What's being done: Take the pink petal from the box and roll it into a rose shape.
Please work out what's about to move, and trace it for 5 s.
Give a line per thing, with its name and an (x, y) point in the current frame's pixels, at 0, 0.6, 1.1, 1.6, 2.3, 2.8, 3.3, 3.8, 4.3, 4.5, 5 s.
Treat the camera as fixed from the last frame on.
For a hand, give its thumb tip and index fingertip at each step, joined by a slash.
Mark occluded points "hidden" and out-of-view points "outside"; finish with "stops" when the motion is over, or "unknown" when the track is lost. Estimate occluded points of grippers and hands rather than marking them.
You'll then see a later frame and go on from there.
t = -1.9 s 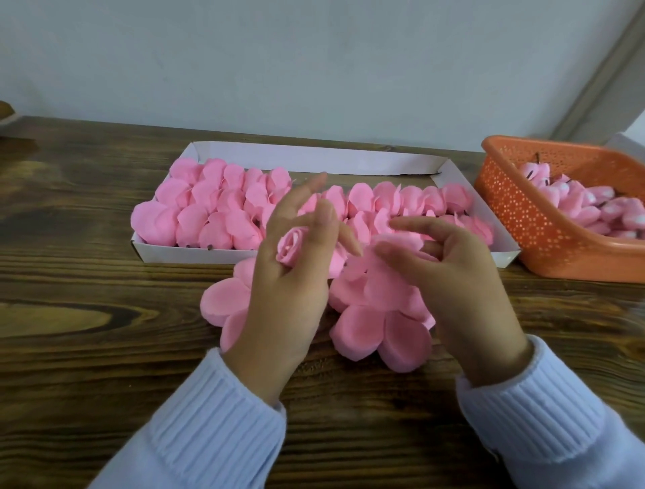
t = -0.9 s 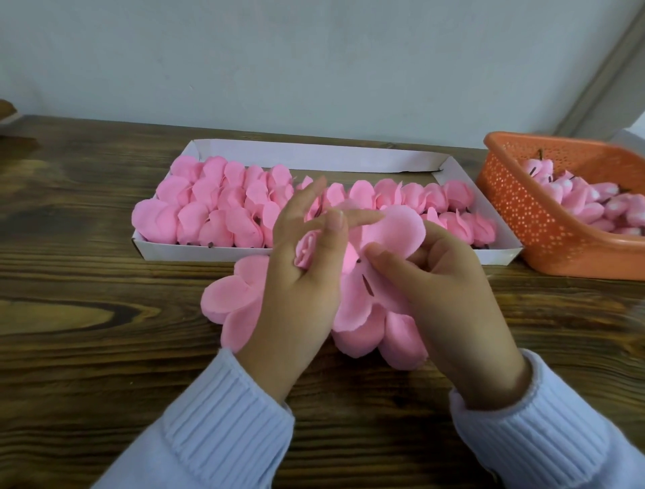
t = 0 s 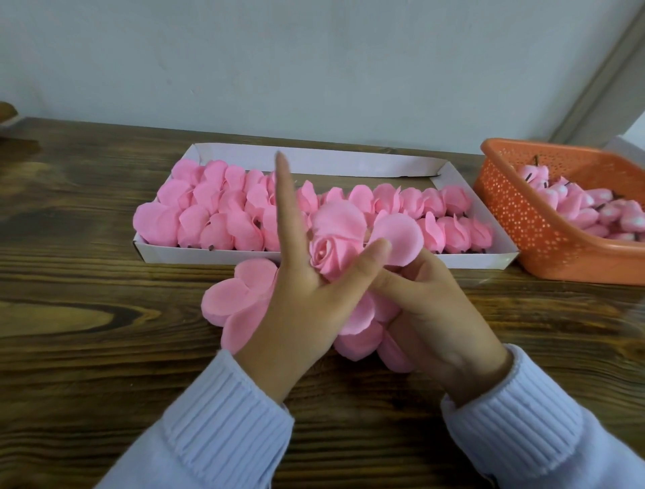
pink rose bud: (333, 255) (327, 251) (338, 254) (345, 263) (325, 244) (340, 265) (324, 247) (338, 257) (321, 246) (330, 249) (346, 268)
pink five-lobed petal sheet: (368, 252) (370, 277) (386, 257) (387, 258) (365, 278) (377, 290) (375, 270) (377, 247) (369, 265) (372, 238) (381, 316)
left hand: (393, 241)/(294, 143) (374, 239)/(392, 218) (380, 240)/(403, 229) (392, 249)/(402, 256) (372, 214)/(385, 228) (407, 290)/(427, 262) (378, 233)/(392, 234) (400, 260)/(397, 278) (388, 223)/(382, 242) (389, 250)/(391, 238) (415, 286)/(416, 277)
right hand: (356, 265)/(339, 247) (364, 258)/(338, 233) (382, 241)/(384, 263) (376, 242)/(376, 256) (342, 275)/(372, 218) (352, 288)/(349, 220) (374, 247)/(390, 223) (392, 233)/(415, 213) (342, 274)/(354, 239) (349, 267)/(355, 229) (363, 287)/(332, 257)

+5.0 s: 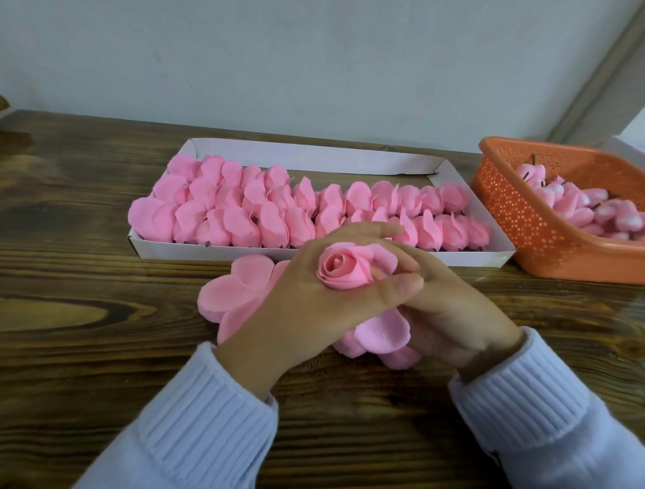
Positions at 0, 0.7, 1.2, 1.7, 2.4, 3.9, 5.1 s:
pink rose bud: (345, 265) (325, 243) (325, 243) (316, 237) (344, 266) (335, 246) (326, 248)
pink five-lobed petal sheet: (379, 313) (374, 271) (376, 259) (364, 269) (378, 246) hidden hidden
left hand: (413, 283)/(414, 274) (388, 240)/(387, 229) (381, 226)/(393, 232) (360, 212)/(369, 258) (415, 277)/(430, 236) (407, 260)/(389, 259) (394, 246)/(387, 254)
right hand: (361, 284)/(330, 254) (378, 238)/(387, 238) (383, 232)/(392, 237) (387, 264)/(387, 227) (359, 274)/(336, 261) (350, 271)/(345, 291) (345, 267)/(318, 258)

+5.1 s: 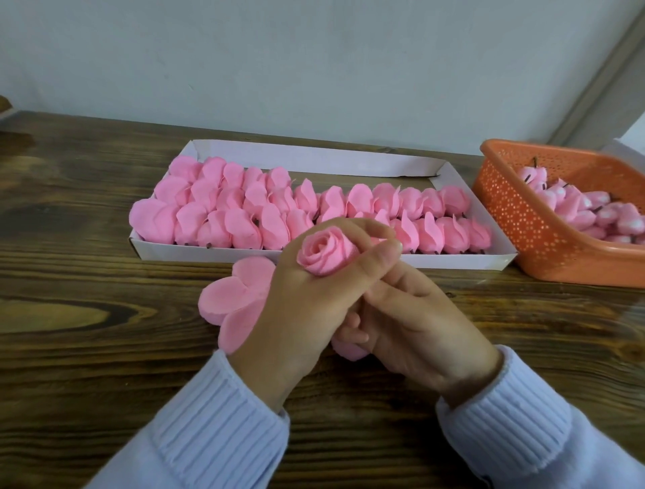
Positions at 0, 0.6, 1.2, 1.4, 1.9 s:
pink rose bud: (328, 251) (328, 251) (332, 256) (331, 258) (326, 149)
left hand: (396, 249)/(389, 257) (390, 243)/(403, 245) (363, 221)/(394, 232) (361, 218)/(380, 204) (277, 215)/(304, 215)
right hand: (347, 269)/(319, 261) (353, 259)/(316, 253) (347, 282)/(329, 253) (341, 288)/(323, 267) (333, 154)/(319, 141)

